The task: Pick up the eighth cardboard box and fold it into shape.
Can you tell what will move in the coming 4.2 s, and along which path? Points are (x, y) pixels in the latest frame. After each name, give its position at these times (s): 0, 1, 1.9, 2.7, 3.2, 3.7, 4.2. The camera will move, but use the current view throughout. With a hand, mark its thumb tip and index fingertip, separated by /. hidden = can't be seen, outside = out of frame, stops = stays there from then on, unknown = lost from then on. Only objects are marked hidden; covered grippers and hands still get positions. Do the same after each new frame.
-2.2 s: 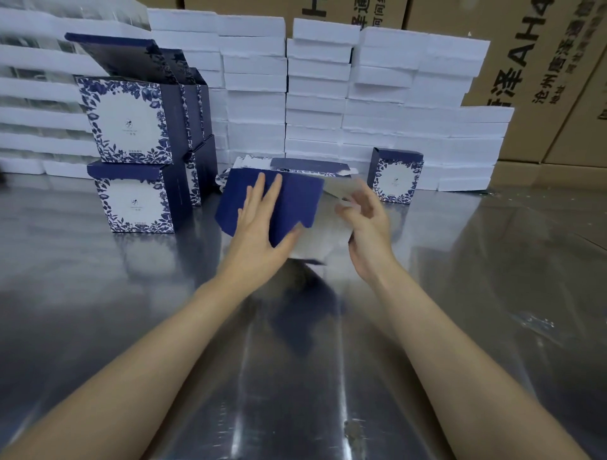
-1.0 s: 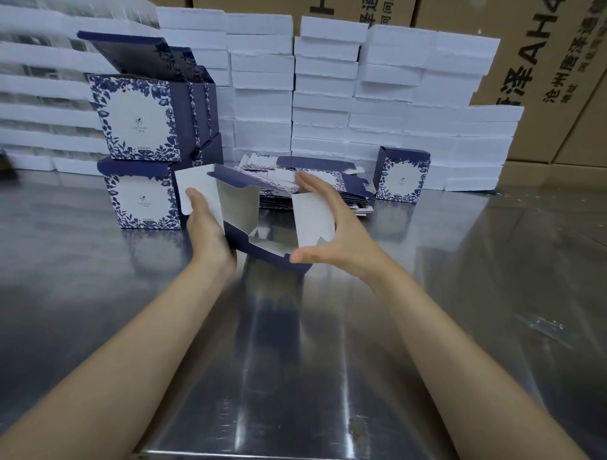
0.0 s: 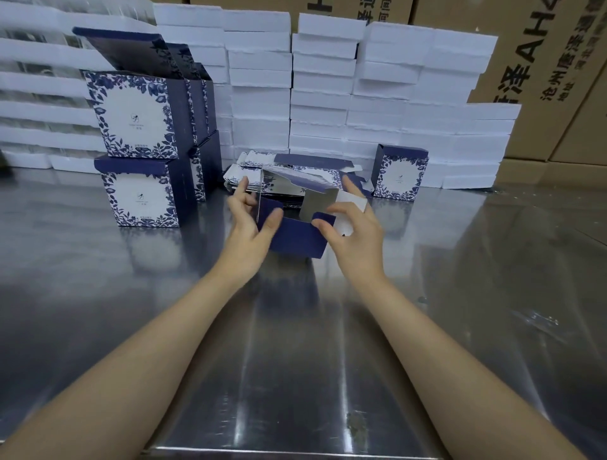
navy floral cardboard box: (298, 213) (299, 213) (311, 218) (308, 218) (314, 216) stops
left hand: (275, 207)/(261, 201) (286, 251)/(289, 189) (306, 257)/(277, 176) (304, 258)/(303, 203) (315, 256)/(285, 176) (312, 260)/(288, 185) (310, 260)/(290, 183)
right hand: (319, 220)/(326, 216) (336, 230)/(309, 183) (356, 199)/(338, 191) (348, 217)/(328, 204) (318, 220)/(326, 204) (321, 220)/(325, 210) (353, 205)/(363, 180)

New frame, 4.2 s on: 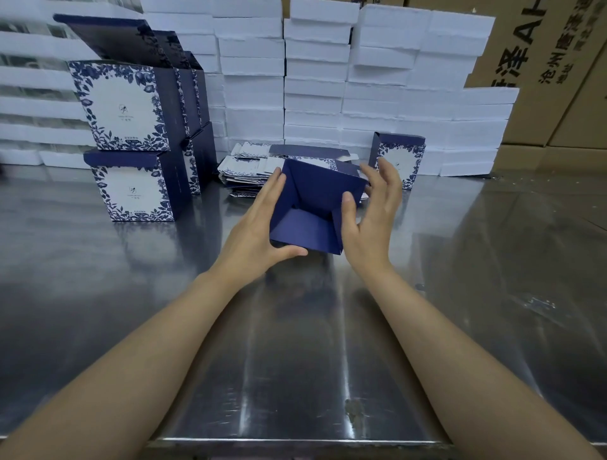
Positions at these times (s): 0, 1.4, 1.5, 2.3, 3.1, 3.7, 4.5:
navy floral cardboard box: (313, 206) (310, 206) (309, 206) (287, 214) (276, 184) (287, 201) (284, 208)
left hand: (307, 250)/(284, 172) (294, 233)/(275, 182) (293, 232)/(281, 188) (277, 211)/(262, 186) (261, 215)/(244, 170) (253, 193)/(252, 190) (242, 185)/(239, 174)
right hand: (349, 194)/(359, 167) (341, 213)/(349, 173) (342, 214)/(350, 174) (316, 225)/(316, 182) (333, 229)/(320, 229) (317, 208)/(336, 182) (310, 211)/(345, 181)

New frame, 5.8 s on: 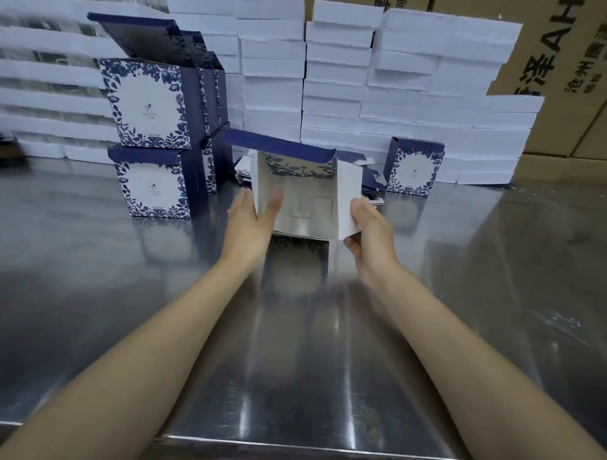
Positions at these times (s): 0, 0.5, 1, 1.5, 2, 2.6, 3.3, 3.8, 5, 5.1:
navy floral cardboard box: (303, 194) (306, 205) (324, 201) (316, 200) (317, 212) (321, 232) (322, 244) (325, 240) (325, 234) (324, 235)
left hand: (276, 190)/(265, 196) (260, 211)/(262, 179) (282, 204)/(284, 157) (272, 205)/(274, 164) (274, 179)/(242, 145) (276, 184)/(281, 148) (288, 191)/(297, 163) (294, 193)/(304, 213) (286, 189)/(287, 155) (287, 193)/(289, 170)
right hand: (350, 201)/(343, 196) (362, 214)/(367, 181) (353, 195)/(351, 181) (354, 191)/(352, 212) (383, 175)/(404, 161) (430, 157)/(397, 147) (414, 158)/(384, 153) (416, 158)/(386, 154) (354, 197)/(360, 174) (354, 193)/(360, 175)

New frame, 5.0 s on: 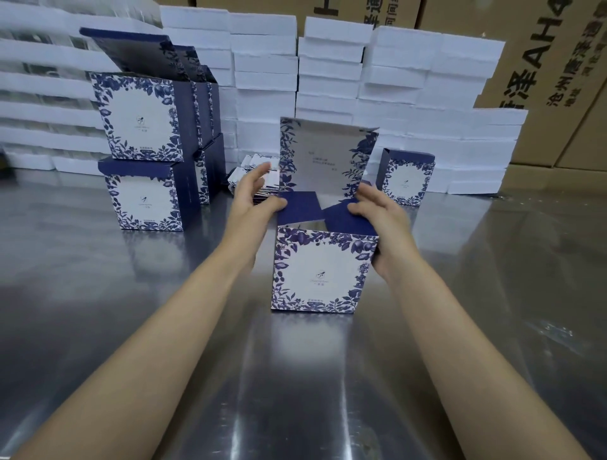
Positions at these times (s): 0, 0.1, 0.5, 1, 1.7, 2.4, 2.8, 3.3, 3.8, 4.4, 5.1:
navy floral cardboard box: (320, 247) (318, 247) (315, 241) (316, 240) (318, 245) (322, 247) (323, 245) (323, 246) (316, 249) (312, 246) (309, 240)
left hand: (280, 201)/(280, 168) (281, 205)/(282, 183) (282, 195)/(289, 184) (273, 189)/(279, 181) (276, 202)/(291, 185) (290, 188)/(298, 186) (299, 197)/(307, 193) (295, 192)/(304, 199) (297, 194)/(306, 192) (303, 195)/(306, 194) (275, 195)/(287, 189)
right hand: (348, 209)/(353, 187) (348, 205)/(354, 188) (347, 198)/(347, 183) (361, 196)/(351, 189) (353, 205)/(344, 189) (361, 184)/(344, 186) (335, 204)/(337, 201) (334, 197)/(338, 200) (337, 193)/(340, 194) (322, 198)/(320, 202) (346, 192)/(352, 186)

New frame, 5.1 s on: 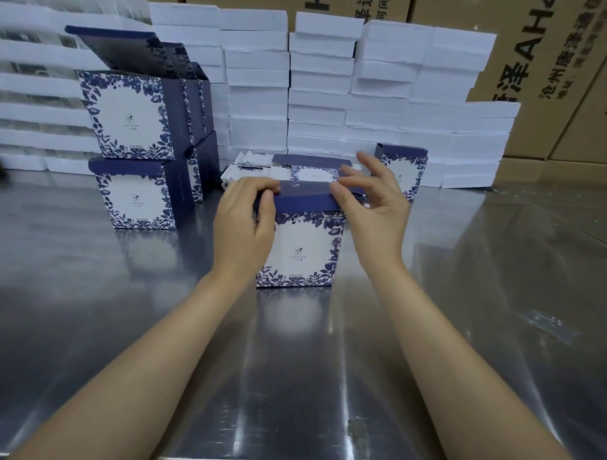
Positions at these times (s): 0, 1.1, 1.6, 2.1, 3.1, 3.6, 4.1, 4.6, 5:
navy floral cardboard box: (299, 235) (296, 231) (305, 238) (290, 231) (308, 232) (309, 231) (311, 231) stops
left hand: (264, 191)/(276, 185) (251, 211)/(273, 192) (273, 202)/(276, 185) (276, 197)/(281, 193) (288, 208)/(302, 206) (288, 207)/(303, 204) (289, 208)/(303, 204) (289, 207)/(303, 204) (294, 210)/(301, 199)
right hand: (335, 186)/(340, 180) (329, 205)/(311, 206) (340, 198)/(326, 200) (285, 223)/(303, 204) (304, 201)/(307, 207) (321, 200)/(318, 207) (355, 185)/(327, 204) (377, 189)/(345, 196) (367, 193)/(345, 206)

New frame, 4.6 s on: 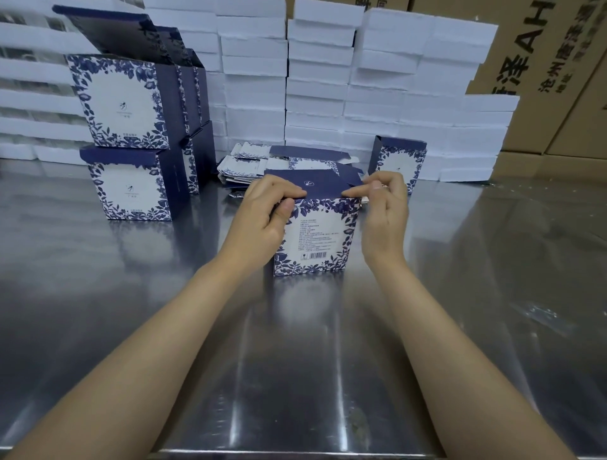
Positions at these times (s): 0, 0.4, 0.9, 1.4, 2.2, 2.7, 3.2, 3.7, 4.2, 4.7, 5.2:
navy floral cardboard box: (313, 223) (313, 223) (305, 223) (304, 223) (307, 220) (312, 220) (306, 219) (329, 211) (304, 213) (303, 221) (299, 230)
left hand: (287, 199)/(302, 195) (292, 201)/(300, 190) (291, 201)/(285, 165) (286, 204)/(279, 156) (293, 202)/(294, 194) (291, 202)/(278, 176) (279, 203)/(278, 172) (255, 202)/(256, 174) (274, 210)/(251, 182) (245, 176)/(265, 175) (254, 181)/(266, 181)
right hand: (377, 181)/(345, 188) (367, 185)/(345, 198) (317, 194)/(319, 203) (284, 190)/(287, 202) (327, 178)/(321, 198) (349, 196)/(346, 190) (343, 197)/(338, 198) (393, 196)/(393, 183) (338, 207)/(336, 214) (324, 217)/(342, 190) (313, 223)/(341, 184)

